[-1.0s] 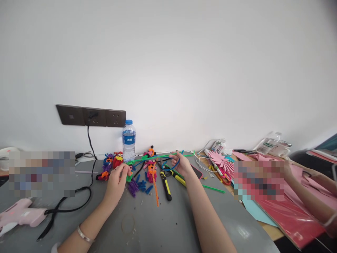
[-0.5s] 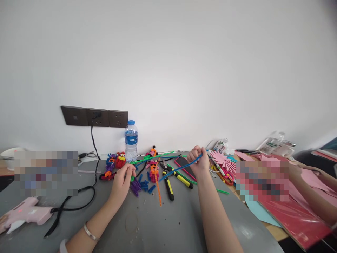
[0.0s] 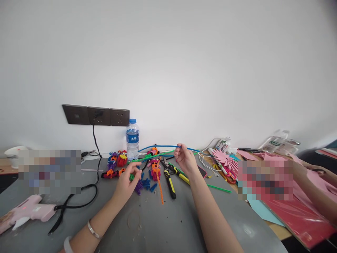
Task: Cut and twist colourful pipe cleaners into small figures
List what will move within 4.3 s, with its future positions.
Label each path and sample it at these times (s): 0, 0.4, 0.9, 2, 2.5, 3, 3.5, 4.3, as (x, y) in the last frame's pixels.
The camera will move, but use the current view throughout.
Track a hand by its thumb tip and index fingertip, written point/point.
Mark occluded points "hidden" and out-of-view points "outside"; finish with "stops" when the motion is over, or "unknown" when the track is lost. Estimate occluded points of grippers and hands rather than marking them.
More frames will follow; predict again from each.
long blue pipe cleaner: (168, 146) (161, 158) (149, 156) (143, 157) (143, 156) (144, 158) (149, 160) (159, 164)
left hand: (140, 170)/(141, 166) (138, 170)/(139, 169) (140, 170)/(140, 178) (146, 176)/(144, 184) (145, 176)/(147, 185) (145, 177)/(145, 187) (145, 178)/(143, 191) (145, 178)/(146, 181)
right hand: (182, 144)/(178, 146) (176, 146)/(170, 151) (169, 151)/(152, 157) (147, 165)/(146, 164) (147, 165)/(148, 165) (147, 166)/(147, 166) (145, 172)/(142, 163) (157, 154)/(156, 164)

